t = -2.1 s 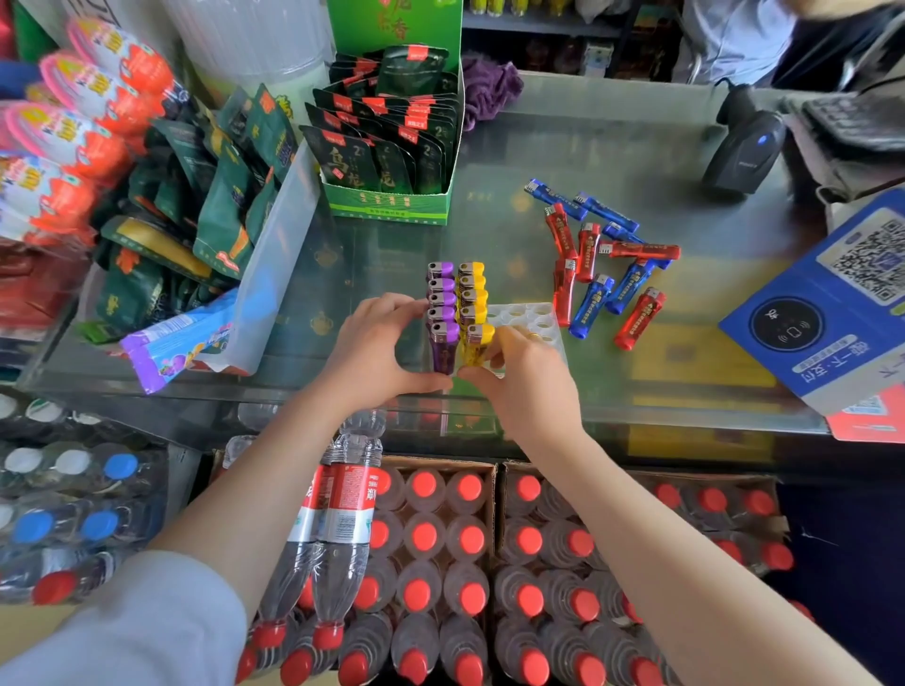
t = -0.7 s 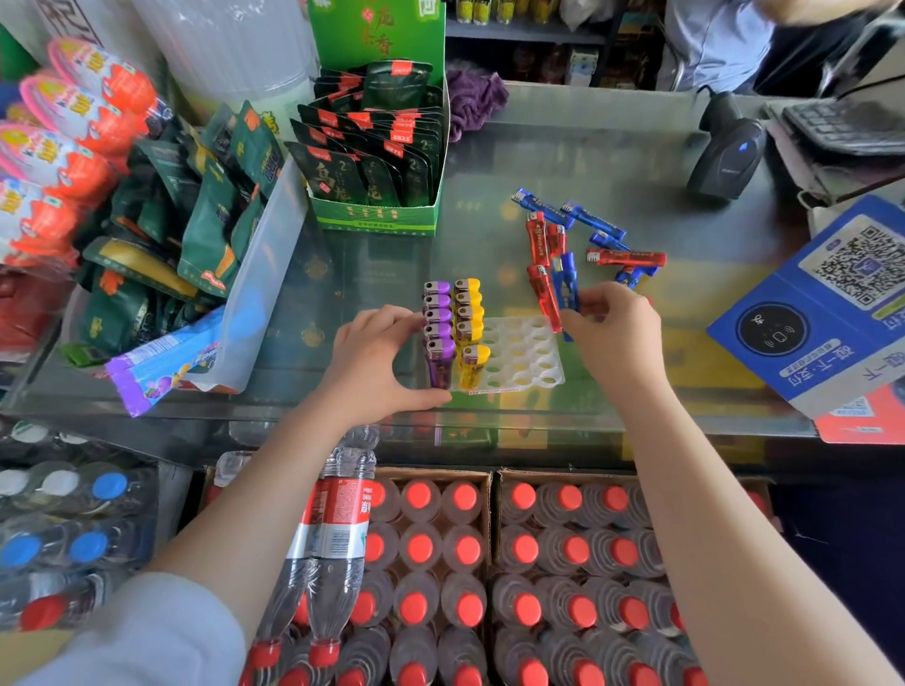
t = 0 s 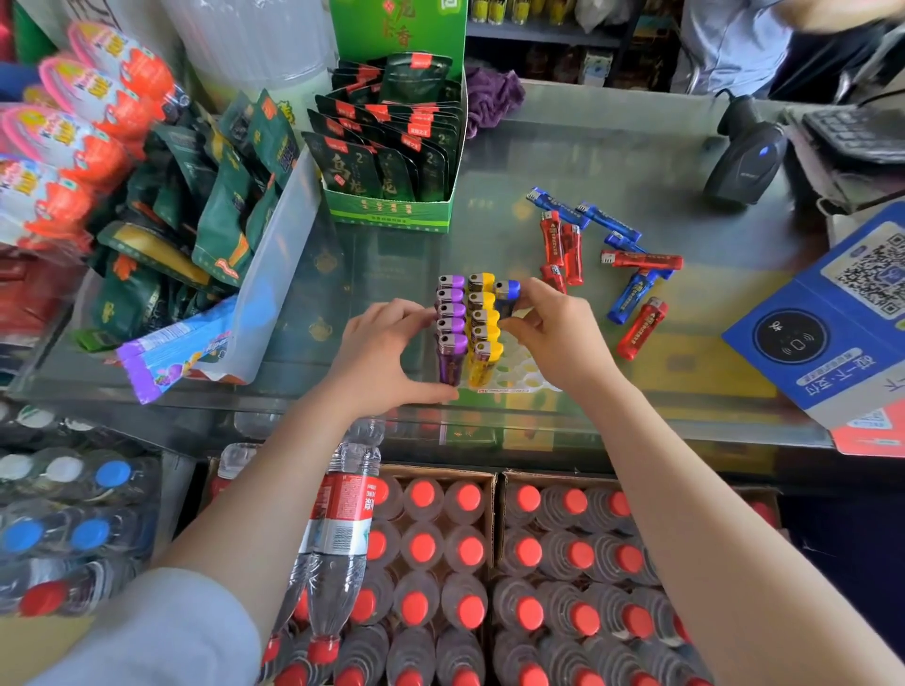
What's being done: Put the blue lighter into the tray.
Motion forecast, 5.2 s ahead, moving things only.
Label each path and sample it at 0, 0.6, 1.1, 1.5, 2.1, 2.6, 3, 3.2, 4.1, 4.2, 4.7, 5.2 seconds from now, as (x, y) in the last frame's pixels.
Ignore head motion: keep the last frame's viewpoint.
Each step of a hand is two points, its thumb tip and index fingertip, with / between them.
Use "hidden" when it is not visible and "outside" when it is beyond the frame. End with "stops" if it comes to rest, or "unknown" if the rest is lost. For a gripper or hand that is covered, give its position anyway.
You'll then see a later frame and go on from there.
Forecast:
blue lighter: (631, 296) (631, 296) (639, 291) (559, 263) (520, 313) (511, 313) (514, 298) stops
blue lighter: (636, 255) (636, 255) (636, 255) (636, 255) (636, 255) (636, 255) (636, 255) (636, 251) (563, 310) (560, 324) (515, 329) (515, 327)
right hand: (506, 319)/(503, 300) (601, 298)/(598, 285) (626, 286)/(652, 302) (552, 278)/(558, 275) (516, 331)/(522, 330) (511, 331)/(520, 334) (645, 277)/(632, 262) (660, 279)/(651, 246) (556, 322)/(545, 293) (541, 332)/(539, 308) (500, 340)/(518, 333) (505, 354)/(521, 335)

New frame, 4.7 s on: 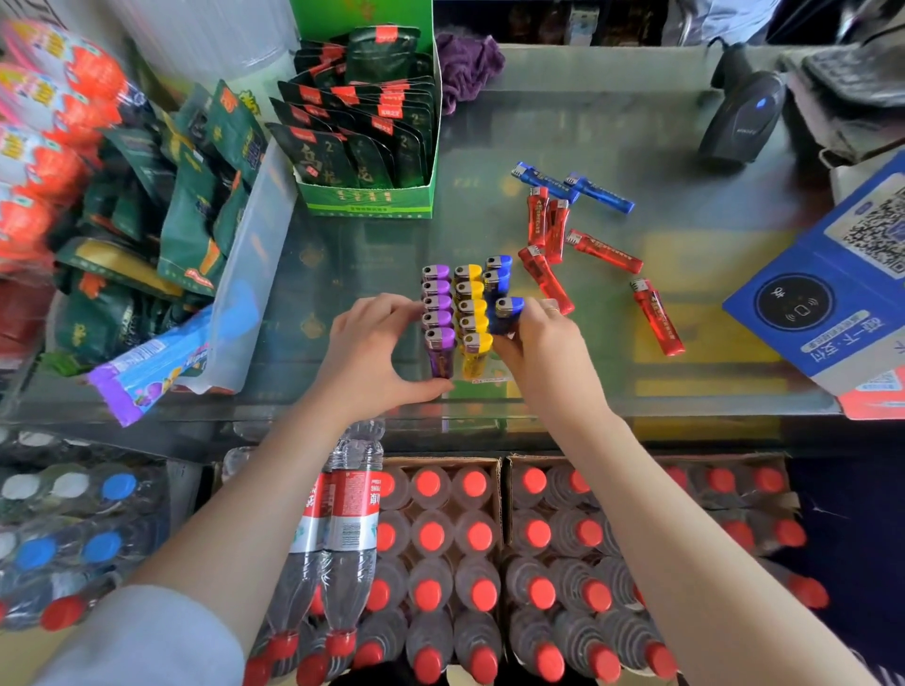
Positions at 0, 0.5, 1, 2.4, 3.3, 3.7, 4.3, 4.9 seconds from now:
clear plastic lighter tray: (492, 351) (497, 346) (510, 333) (505, 336) (511, 334) stops
blue lighter: (505, 317) (504, 316) (516, 285) stops
blue lighter: (601, 194) (601, 194) (598, 190) (525, 315) (519, 303) stops
blue lighter: (544, 182) (544, 182) (544, 182) (544, 182) (544, 182) (536, 186) (582, 282) (514, 342)
left hand: (454, 379)/(432, 314) (459, 384)/(435, 316) (467, 369)/(449, 306) stops
right hand: (491, 328)/(509, 319) (497, 342)/(513, 321) (622, 195)/(606, 182) (508, 340)/(520, 329) (572, 190)/(559, 188) (551, 200)/(557, 217) (558, 318)/(551, 305) (509, 356)/(517, 346)

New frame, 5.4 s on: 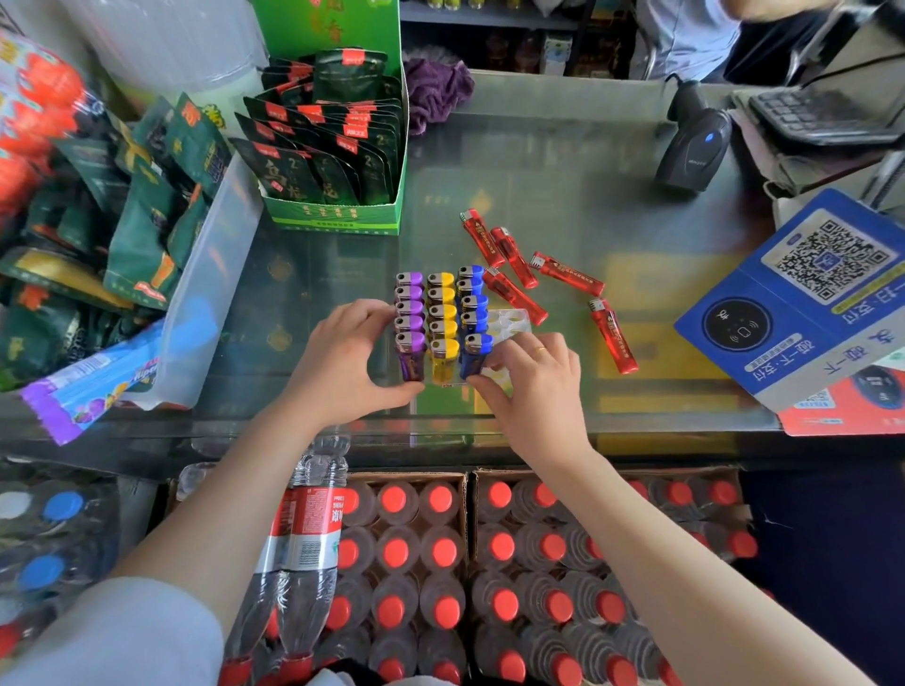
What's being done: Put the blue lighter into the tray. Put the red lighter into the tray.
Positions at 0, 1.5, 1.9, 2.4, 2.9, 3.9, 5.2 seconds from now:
red lighter: (516, 296) (516, 296) (538, 304) (508, 282) (499, 282) stops
red lighter: (567, 274) (567, 274) (567, 274) (567, 274) (567, 274) (559, 272) (524, 322)
right hand: (470, 377)/(486, 367) (539, 302)/(539, 304) (525, 303)/(551, 315) (500, 303)/(500, 293) (493, 306)/(496, 290) (566, 277)/(566, 275) (498, 325)/(522, 314)

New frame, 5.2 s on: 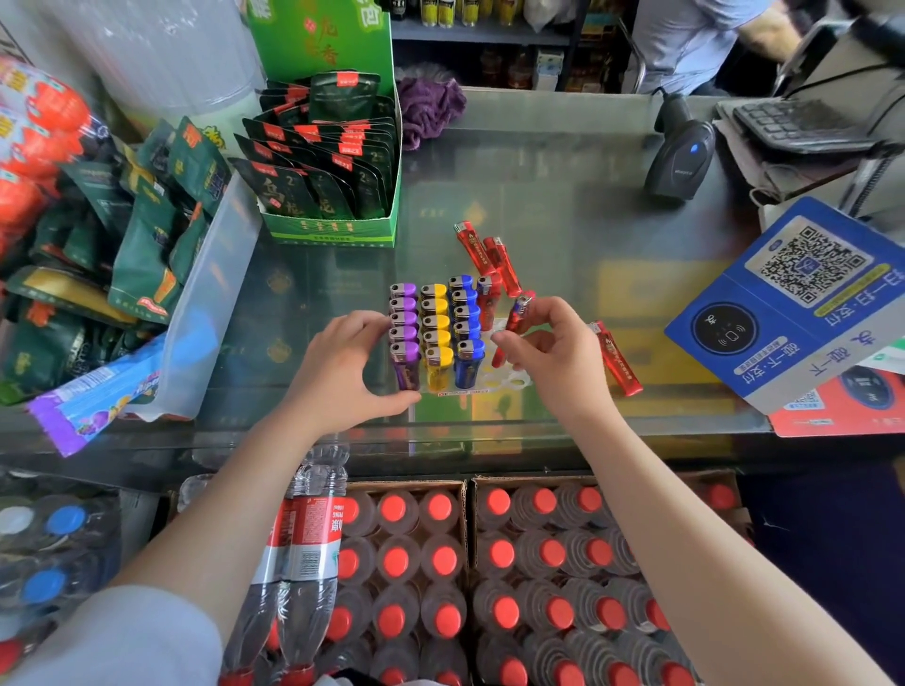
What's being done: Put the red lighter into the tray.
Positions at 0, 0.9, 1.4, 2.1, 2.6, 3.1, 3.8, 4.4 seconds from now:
red lighter: (512, 330) (490, 310) (492, 299) stops
red lighter: (617, 358) (617, 358) (608, 347) (508, 330) (495, 327) (499, 327) (493, 315) (493, 315)
red lighter: (503, 266) (503, 266) (503, 266) (503, 266) (503, 266) (503, 266) (499, 257) (545, 297)
right hand: (491, 333)/(513, 323) (485, 325)/(500, 318) (608, 349)/(619, 330) (502, 337)/(503, 320) (492, 341)/(492, 333) (496, 344)/(508, 335) (506, 268)/(510, 253) (575, 312)/(564, 307)

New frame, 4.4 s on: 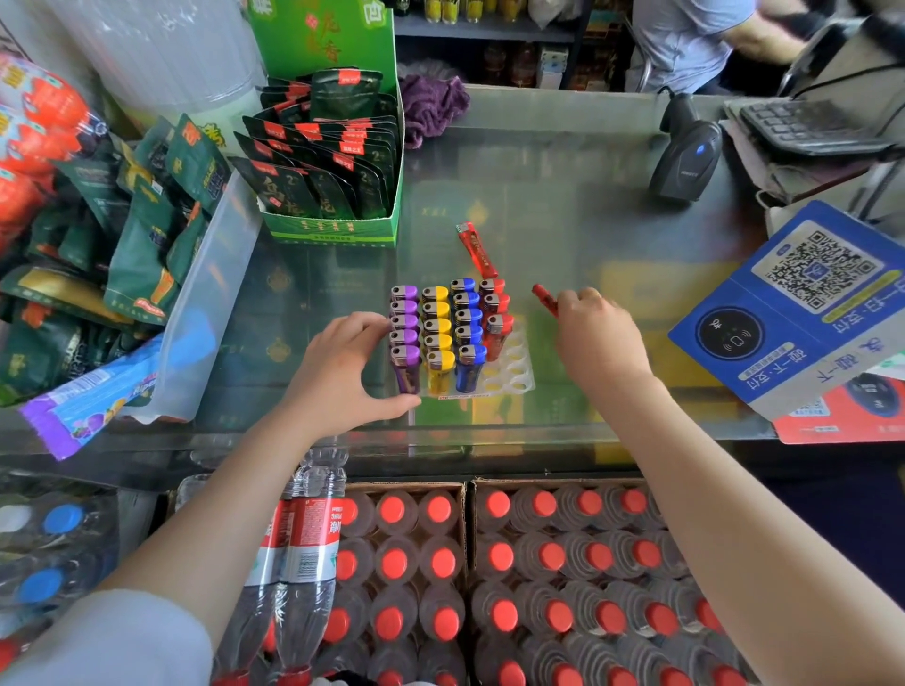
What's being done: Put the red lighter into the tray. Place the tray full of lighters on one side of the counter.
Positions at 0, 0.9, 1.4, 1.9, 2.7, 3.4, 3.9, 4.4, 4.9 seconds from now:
clear plastic lighter tray: (470, 364) (470, 362) (470, 363) (470, 364) (468, 361) (468, 362) (466, 359) (404, 328) (336, 282)
red lighter: (549, 300) (502, 355) (498, 342) stops
red lighter: (478, 250) (478, 250) (478, 250) (476, 246) (549, 362) (503, 366) (500, 359) stops
left hand: (420, 395)/(405, 330) (422, 396)/(406, 333) (421, 397)/(405, 332) (422, 399)/(404, 334) (425, 395)/(405, 329) (425, 397)/(405, 328) (424, 394)/(403, 334) (330, 359)/(306, 351) (312, 357)/(300, 340)
right hand: (579, 316)/(568, 310) (494, 366)/(506, 356) (547, 319)/(531, 307) (474, 260)/(484, 246) (521, 380)/(536, 372) (489, 369)/(512, 361) (491, 386)/(520, 341) (422, 356)/(456, 330) (353, 306)/(393, 285)

